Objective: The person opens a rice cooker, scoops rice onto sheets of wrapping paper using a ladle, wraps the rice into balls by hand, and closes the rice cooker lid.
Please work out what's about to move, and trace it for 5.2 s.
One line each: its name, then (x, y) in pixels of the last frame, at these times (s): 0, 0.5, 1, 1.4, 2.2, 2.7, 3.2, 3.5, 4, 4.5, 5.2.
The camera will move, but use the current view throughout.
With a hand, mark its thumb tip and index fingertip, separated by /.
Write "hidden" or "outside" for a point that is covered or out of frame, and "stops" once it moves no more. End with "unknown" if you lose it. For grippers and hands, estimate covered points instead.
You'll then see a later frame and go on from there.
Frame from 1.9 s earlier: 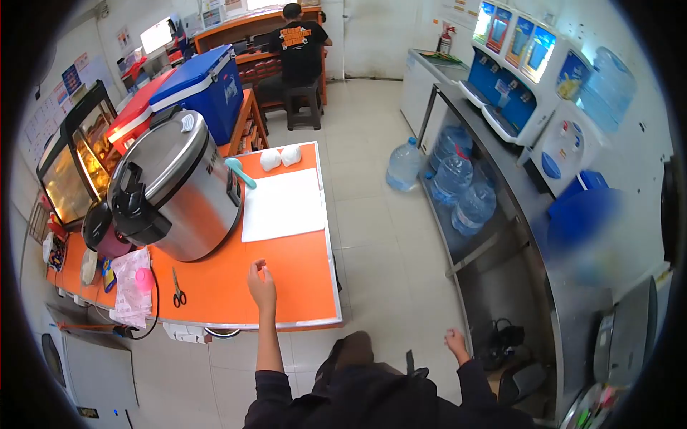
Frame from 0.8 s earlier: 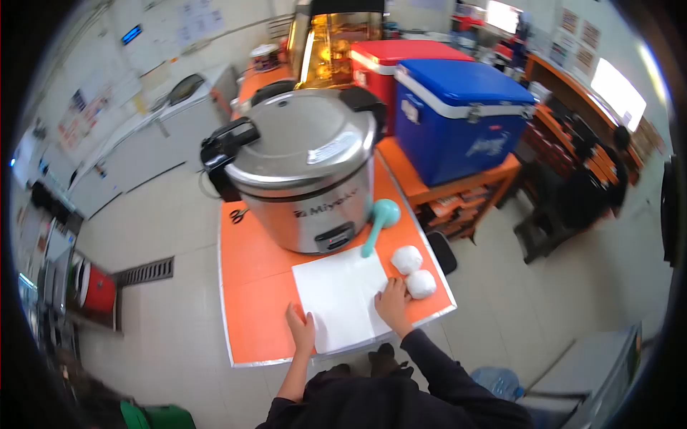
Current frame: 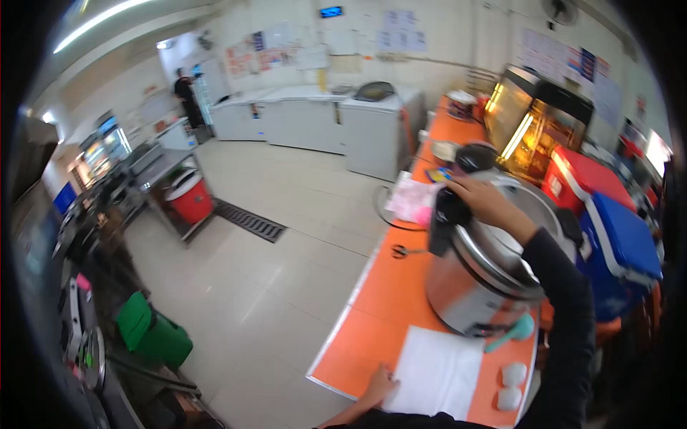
rice cooker lid: (507, 227) (507, 231) (610, 176) (619, 205) stops
teal plastic ladle: (515, 330) (515, 330) (515, 330) (515, 330) (587, 321) (515, 221) (522, 238) (541, 262) (529, 291) (495, 237) (480, 283)
left hand: (399, 379)/(390, 369) (410, 377)/(404, 366) (388, 369)/(382, 354) (385, 366)/(384, 346) (393, 313)/(382, 296) (439, 223)/(439, 205) (436, 227)/(443, 213) (442, 230)/(428, 210) (471, 301)/(441, 257) (456, 303)/(444, 259) (456, 302)/(444, 258)
right hand: (468, 200)/(449, 184) (487, 158)/(472, 143) (650, 183)/(653, 173) (652, 231)/(650, 220) (581, 333)/(591, 328) (513, 219)/(510, 203) (524, 229)/(522, 218) (536, 246)/(540, 247) (525, 264)/(534, 272) (506, 225)/(510, 231) (496, 249)/(498, 267)

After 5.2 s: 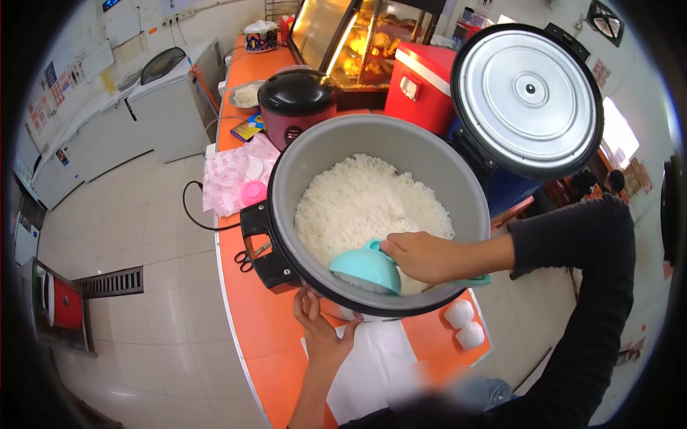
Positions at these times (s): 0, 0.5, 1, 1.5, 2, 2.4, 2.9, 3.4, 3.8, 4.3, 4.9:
teal plastic ladle: (370, 268) (391, 255) (324, 248) (427, 230) (377, 350) (362, 356) (364, 351) (402, 225) (365, 221) stops
left hand: (357, 321)/(307, 291) (356, 319)/(310, 291) (347, 318)/(310, 290) (340, 346)/(315, 322) (380, 405)/(347, 389) (380, 404)/(338, 388) (372, 409)/(341, 388) (350, 412)/(350, 405) (354, 411)/(333, 401) (338, 410)/(340, 406) (395, 401)/(375, 387)
right hand: (382, 241)/(392, 256) (392, 244)/(414, 259) (341, 232)/(354, 254) (452, 233)/(475, 240) (391, 353)/(401, 366) (383, 385)/(385, 369) (392, 382)/(391, 364) (449, 308)/(455, 295) (394, 399)/(390, 390) (423, 375)/(419, 375) (361, 355)/(361, 338)

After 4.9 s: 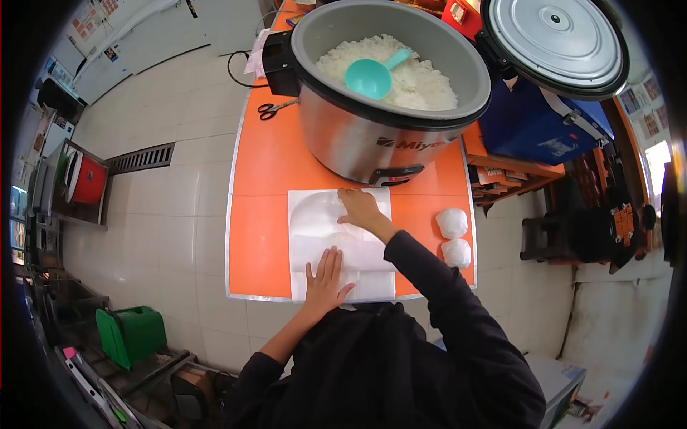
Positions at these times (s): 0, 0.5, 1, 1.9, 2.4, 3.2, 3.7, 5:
white wrapping paper sheet: (340, 234) (342, 237) (344, 262) (336, 250) (337, 255) (391, 248) (430, 240) (430, 240)
left hand: (353, 284)/(338, 254) (367, 278)/(340, 247) (335, 281)/(326, 258) (325, 255)/(335, 230) (334, 276)/(327, 251) (397, 253)/(360, 222) (478, 322)/(484, 304) (239, 158)/(245, 162)
right hand: (339, 219)/(344, 200) (342, 223)/(336, 217) (338, 283)/(338, 257) (355, 242)/(356, 231) (358, 269)/(361, 248) (402, 253)/(408, 234) (536, 164)/(541, 157) (393, 72)/(384, 66)

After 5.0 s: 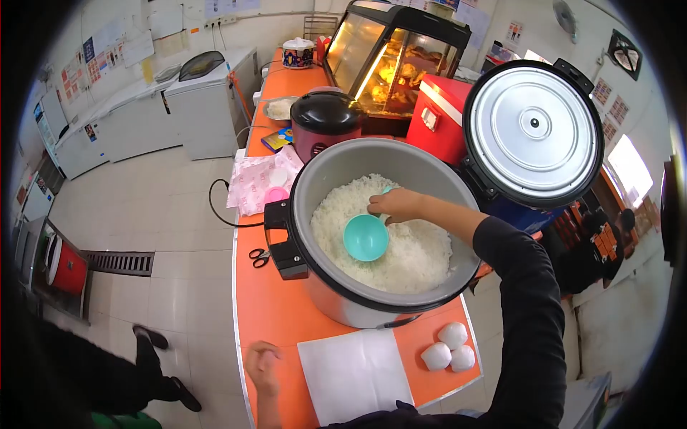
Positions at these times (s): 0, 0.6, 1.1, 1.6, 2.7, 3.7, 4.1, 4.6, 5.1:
teal plastic ladle: (367, 233) (411, 197) (420, 248) (391, 221) (386, 282) (368, 360) (352, 370) (414, 208) (364, 228)
left hand: (269, 351)/(274, 351) (338, 313)/(290, 294) (380, 320)/(315, 289) (359, 323)/(312, 288) (346, 316)/(310, 284) (363, 407)/(330, 390) (364, 406)/(329, 388) (338, 425)/(339, 409) (339, 415)/(336, 407)
right hand: (389, 223)/(380, 218) (415, 189)/(410, 180) (408, 230)/(415, 231) (386, 197)/(398, 206) (380, 251)/(409, 272) (381, 357)/(381, 372) (360, 389)/(369, 375) (444, 289)/(448, 259) (374, 414)/(371, 407)

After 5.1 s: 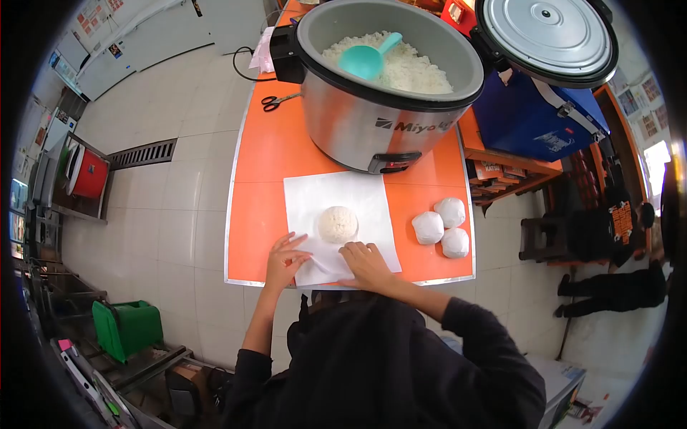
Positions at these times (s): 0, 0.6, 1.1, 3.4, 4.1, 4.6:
white wrapping paper sheet: (340, 228) (343, 238) (344, 239) (344, 249) (350, 255) (367, 244)
left hand: (309, 262)/(308, 252) (299, 267)/(300, 265) (349, 278)/(341, 251) (330, 248)/(326, 233) (347, 260)/(340, 238) (354, 249)/(361, 232)
right hand: (344, 266)/(343, 253) (387, 271)/(386, 269) (340, 215)/(342, 196) (354, 226)/(356, 219) (356, 260)/(365, 240) (369, 241)/(374, 226)

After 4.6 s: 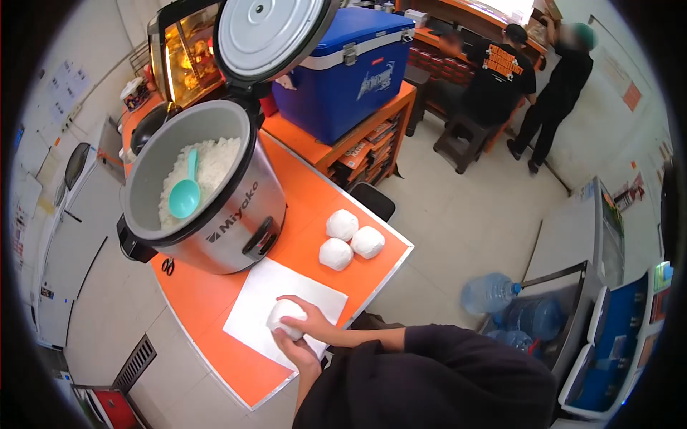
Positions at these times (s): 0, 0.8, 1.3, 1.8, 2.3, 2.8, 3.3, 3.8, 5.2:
teal plastic ladle: (186, 193) (186, 193) (186, 193) (186, 193) (186, 193) (186, 193) (185, 196) (193, 192) (232, 190)
white wrapping paper sheet: (287, 319) (363, 273) (359, 272) (361, 271) (356, 265) stops
white wrapping paper sheet: (277, 306) (277, 306) (292, 301) (298, 297) (298, 303) (278, 313) (260, 303) stops
left hand: (277, 331)/(277, 313) (298, 331)/(282, 316) (291, 331)/(279, 315) (269, 308)/(261, 301) (251, 289)/(254, 288) (267, 292)/(249, 282) (245, 283)/(237, 278) (182, 281)/(181, 275) (211, 247)/(156, 254)
right hand: (283, 317)/(281, 302) (364, 271)/(375, 257) (353, 292)/(360, 267) (362, 297)/(362, 279) (383, 293)/(382, 278) (233, 274)/(218, 276) (189, 173)/(184, 176) (192, 170)/(186, 173) (221, 186)/(234, 174)

